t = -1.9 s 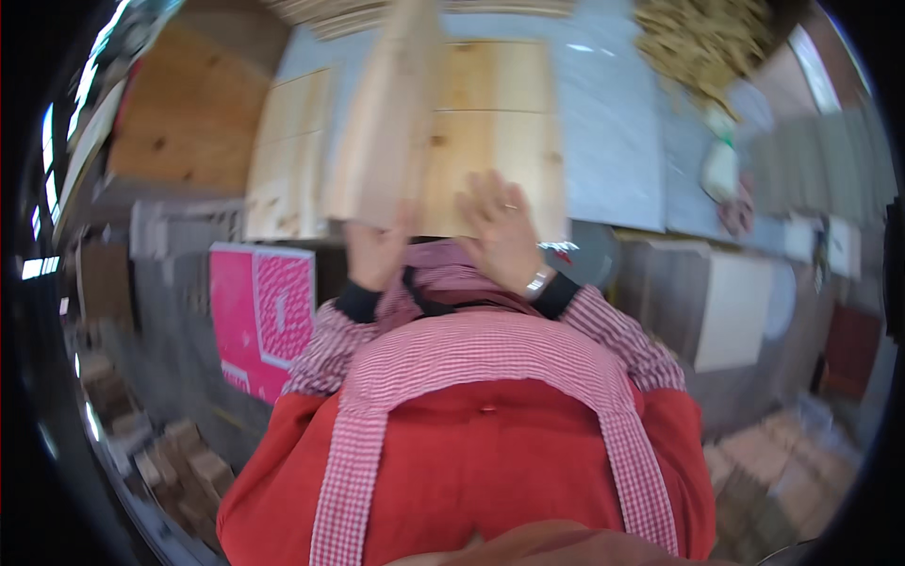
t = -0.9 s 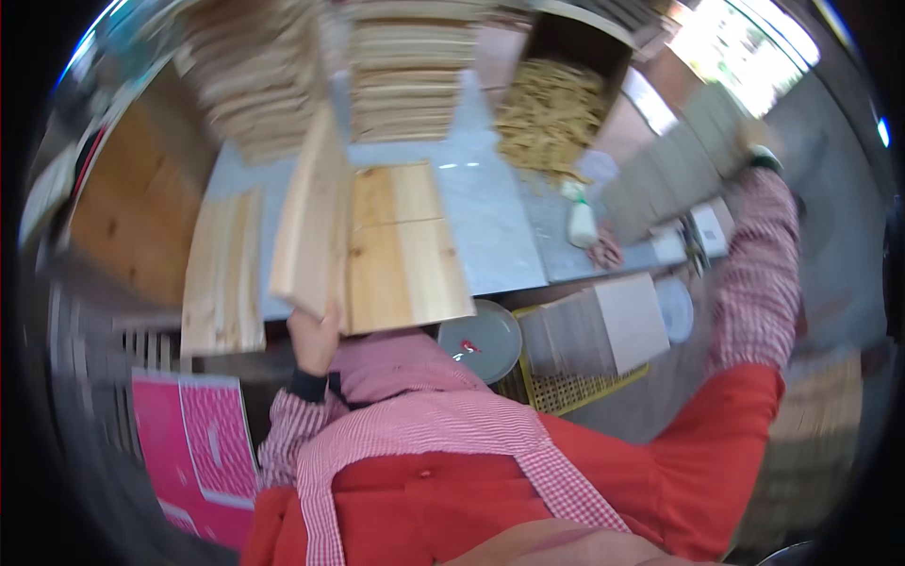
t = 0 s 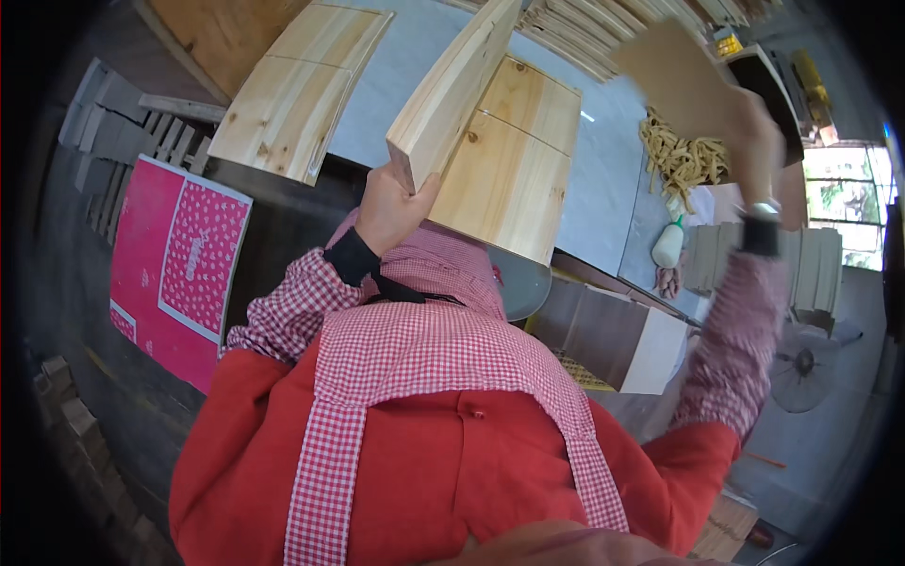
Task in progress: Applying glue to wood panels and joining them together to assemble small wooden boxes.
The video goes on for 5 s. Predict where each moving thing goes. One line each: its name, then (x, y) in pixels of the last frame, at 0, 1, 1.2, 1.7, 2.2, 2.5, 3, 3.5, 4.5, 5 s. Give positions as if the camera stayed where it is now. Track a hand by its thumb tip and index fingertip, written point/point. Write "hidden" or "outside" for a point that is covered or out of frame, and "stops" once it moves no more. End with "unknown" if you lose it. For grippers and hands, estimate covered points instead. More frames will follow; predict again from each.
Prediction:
grooved pine panel: (450, 92) (456, 85) (456, 84) (455, 81) (472, 87) (486, 85) (487, 88) (471, 105) stops
thin yellowish plywood square: (679, 78) (567, 51) (572, 50) (563, 51) (569, 47) (574, 46) (580, 53) (613, 59) stops
thin whitish plywood square: (656, 351) (656, 351) (656, 351) (656, 351) (656, 351) (656, 351) (656, 351) (656, 351) (627, 165) (555, 103)
left hand: (437, 178)/(431, 161) (415, 189)/(410, 174) unknown
right hand: (738, 118)/(738, 102) (596, 56)/(607, 40) (594, 49)/(604, 33) (589, 47)/(601, 33) (572, 47)/(593, 42) (573, 48)/(594, 46) (577, 47)/(593, 45) (682, 299)/(692, 306) (661, 204)/(680, 199) (606, 114)/(624, 104)

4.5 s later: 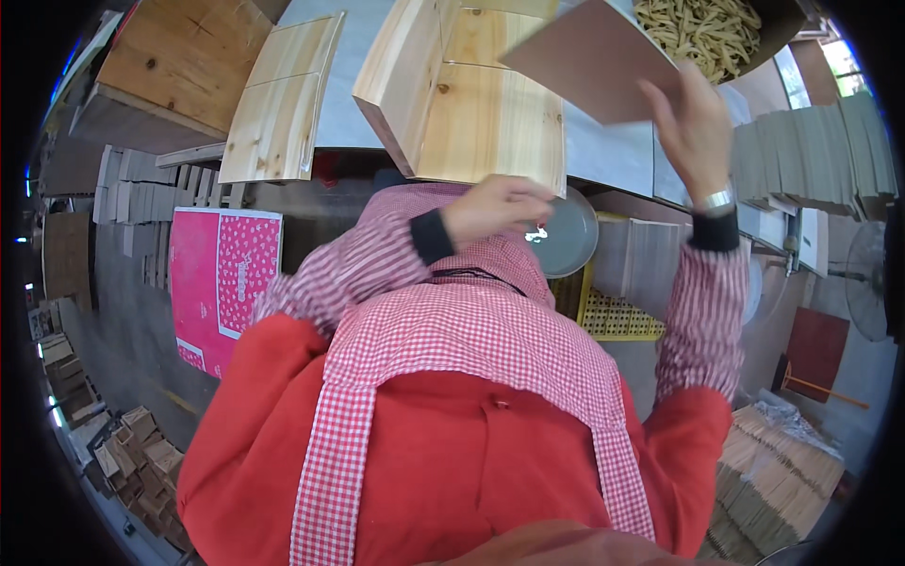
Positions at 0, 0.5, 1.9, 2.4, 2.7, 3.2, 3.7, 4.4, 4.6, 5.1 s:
grooved pine panel: (404, 71) (404, 71) (417, 51) (416, 23) (406, 31) (406, 31) (406, 31) (381, 70) (374, 74) (353, 84)
thin yellowish plywood square: (506, 6) (506, 6) (506, 6) (506, 6) (506, 6) (506, 6) (506, 6) outside outside outside
thin whitish plywood square: (594, 59) (497, 29) (506, 37) (496, 39) (510, 39) (509, 27) stops
grooved pine panel: hidden hidden hidden hidden hidden hidden (759, 39) (633, 115) (617, 105) (596, 106)
left hand: (542, 206)/(551, 199) (352, 211)/(370, 197) (439, 44)/(444, 14) (436, 62)/(440, 16) outside unknown
right hand: (650, 88)/(670, 77) (553, 19)/(564, 2) (538, 31)/(557, 14) (536, 34)/(552, 19) (548, 30)/(563, 1) (563, 54)/outside (740, 128)/(732, 83) (623, 182)/(640, 166) (606, 175)/(626, 159) (584, 191)/(595, 173)

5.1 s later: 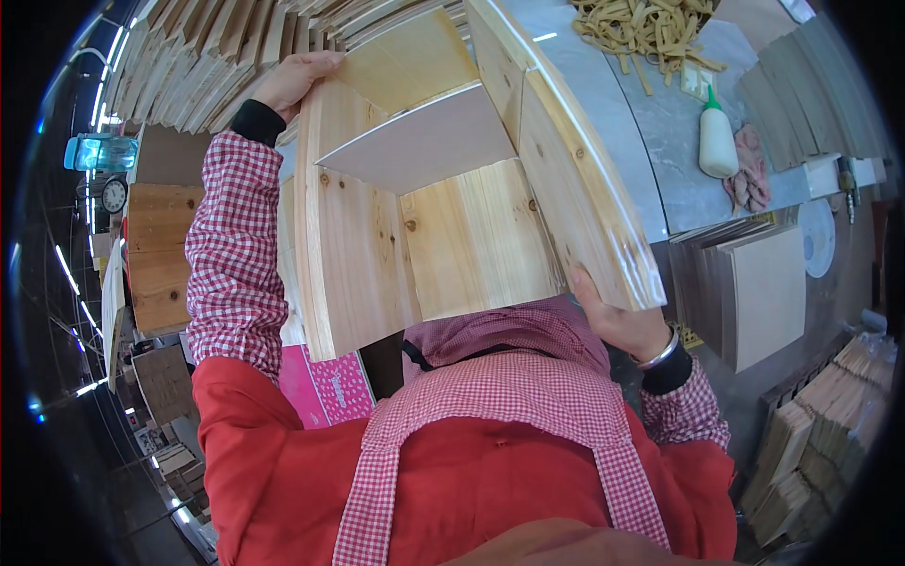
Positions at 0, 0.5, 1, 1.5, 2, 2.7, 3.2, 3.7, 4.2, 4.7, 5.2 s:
grooved pine panel: (346, 226) (348, 232) (362, 219) (357, 226) (360, 249) (364, 251) (390, 210) (424, 163) (437, 162) stops
grooved pine panel: (477, 238) (477, 238) (477, 238) (477, 238) (477, 238) (477, 238) (485, 238) (491, 239) (458, 306) stops
thin yellowish plywood square: (407, 59) (389, 79) (395, 76) (338, 161) (338, 161) (338, 161) (395, 76) (420, 53) (414, 37) hidden hidden
thin whitish plywood square: (421, 139) (421, 139) (421, 139) (421, 139) (425, 155) (432, 153) (466, 120) (478, 108) (472, 97) hidden hidden
grooved pine panel: (566, 163) (536, 189) (531, 171) (542, 188) (536, 198) (520, 221) (561, 180) (583, 180) (542, 296) stops
grooved pine panel: (288, 262) (288, 262) (288, 262) (288, 262) (288, 262) (288, 262) (288, 262) (288, 262) (290, 288) (208, 426) (273, 361)
left hand: (337, 56)/(348, 63) (331, 69)/(343, 69) (349, 61)/(358, 61) (336, 111)/(342, 94) (366, 129)/(365, 139) (366, 127)/(370, 131) (337, 132)/(355, 111) (420, 175)/(418, 158) (309, 321)/(322, 307) (290, 370)/(241, 355) (392, 347)/(301, 338)
right hand: (579, 273)/(586, 247) (551, 307)/(553, 277) (553, 297)/(557, 267) (592, 111)/(574, 87) (545, 64)/(517, 98) (537, 67)/(534, 101) (577, 110)/(558, 113) (596, 181)/(596, 160) (685, 201)/(672, 189) (422, 514)/(360, 535) (546, 260)/(461, 220)

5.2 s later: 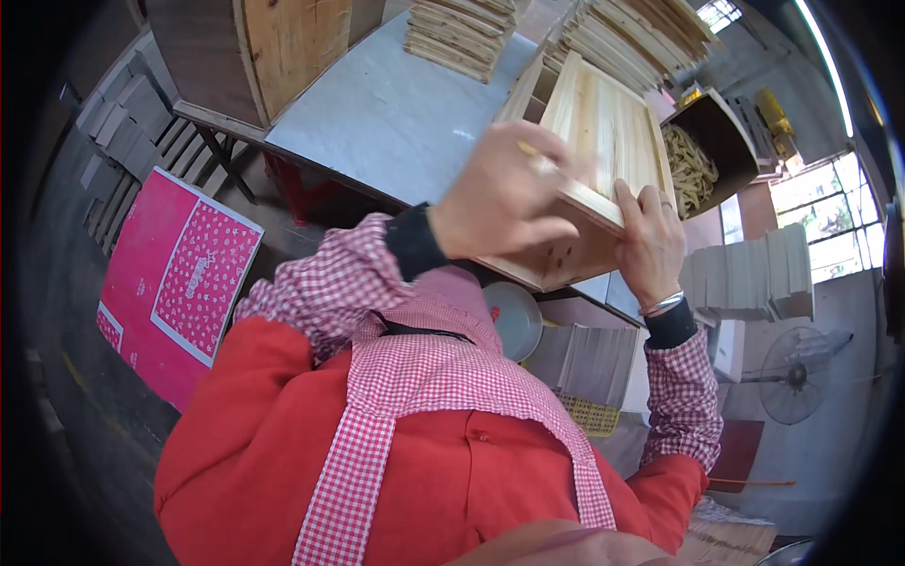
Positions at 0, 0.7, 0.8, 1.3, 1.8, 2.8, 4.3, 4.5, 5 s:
grooved pine panel: (523, 96) (474, 207) (478, 203) (496, 202) (500, 198) (492, 189) stops
grooved pine panel: (608, 141) (575, 152) (575, 158) (596, 173) (587, 163) (555, 164) (555, 164) (555, 164) (551, 135)
tan rubber band: hidden hidden hidden hidden hidden (683, 228) (537, 172) (536, 180) (509, 177)
left hand: (560, 207)/(588, 149) (494, 177)/(508, 139) (489, 172)/(503, 139) (471, 161)/(486, 131) (444, 160)/(462, 130) (442, 134)/(444, 68) (402, 238)/(411, 212) (403, 225)/(418, 212) (610, 261)/(639, 255)
right hand: (633, 224)/(625, 183) (611, 217)/(596, 174) (604, 214)/(592, 174) (615, 257)/(646, 223) (616, 263)/(633, 228) (698, 201)/(698, 208) (574, 278)/(583, 271) (601, 265)/(611, 256) (626, 246)/(626, 242)

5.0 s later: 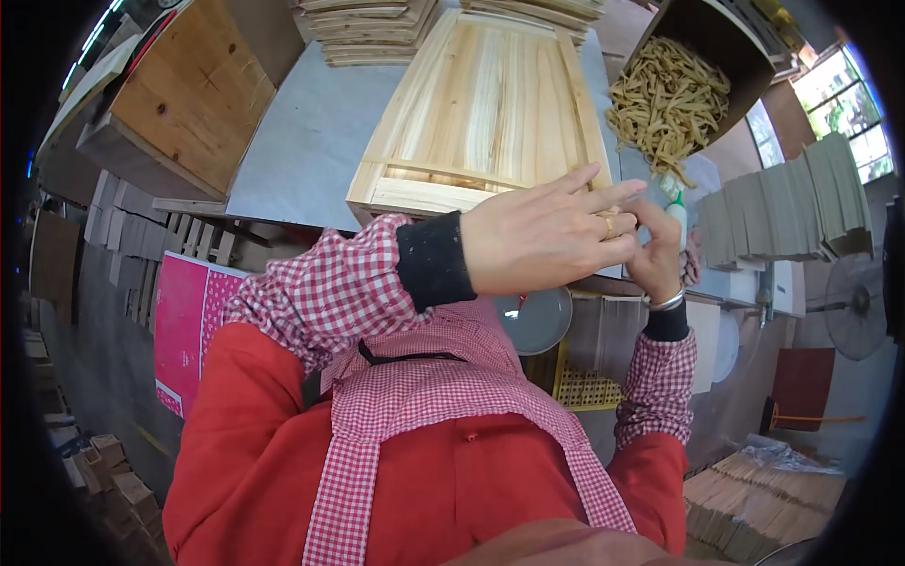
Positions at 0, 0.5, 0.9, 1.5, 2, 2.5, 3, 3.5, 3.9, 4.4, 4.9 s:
grooved pine panel: (488, 110) (492, 117) (450, 117) (498, 121) (525, 135) (508, 137) (510, 128) stops
tan rubber band: (460, 173) (488, 136) (514, 107) stops
tan rubber band: hidden hidden hidden hidden hidden (670, 103) (669, 94) (505, 314) (502, 332) (468, 262) (355, 198)
left hand: (586, 254)/(624, 239) (600, 259)/(626, 241) (419, 216)/(418, 183) (390, 221)/(402, 188) (361, 224)/(367, 174) (348, 223)/(353, 176) (384, 202)/(343, 110) (441, 317)/(466, 258) (460, 382)/(464, 359) (356, 253)/(356, 240) (364, 263)/(388, 240)
right hand: (621, 219)/(619, 214) (600, 131)/(601, 136) (569, 113)/(563, 97) (519, 69)/(530, 65) (650, 146)/(653, 145) (683, 82)/(685, 87) (668, 56)/(675, 61) (532, 295)/(535, 282) (543, 322)/(544, 313) (629, 278)/(639, 288) (579, 282)/(584, 283)

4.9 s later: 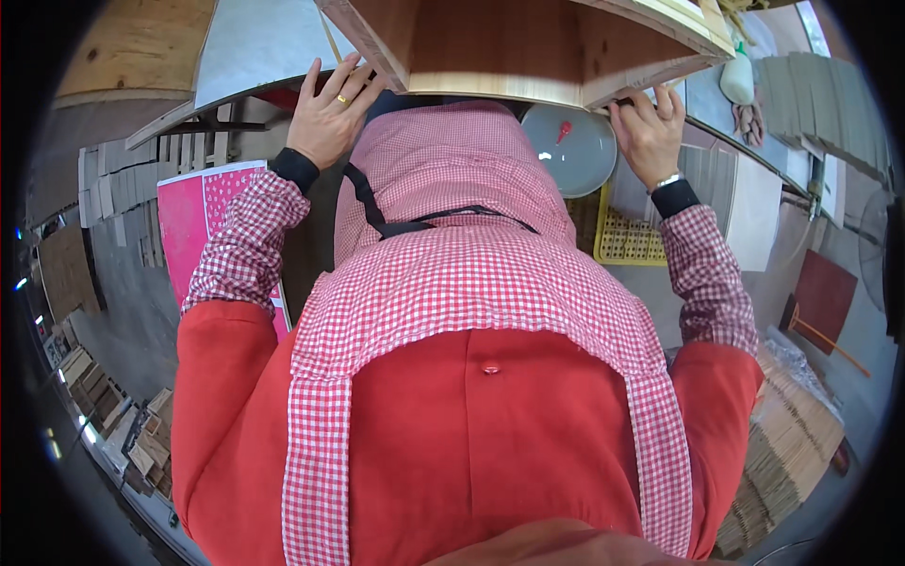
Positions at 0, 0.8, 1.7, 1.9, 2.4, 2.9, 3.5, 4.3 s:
grooved pine panel: (495, 50) (494, 86) hidden hidden hidden hidden hidden hidden
grooved pine panel: (633, 54) (626, 86) hidden hidden hidden hidden hidden hidden
grooved pine panel: (686, 14) outside outside outside outside outside outside outside
tan rubber band: outside outside outside outside outside (428, 8) outside outside
tan rubber band: (332, 40) (488, 25) stops
left hand: (358, 107)/(381, 75) outside unknown
right hand: (617, 110)/(624, 111) outside unknown

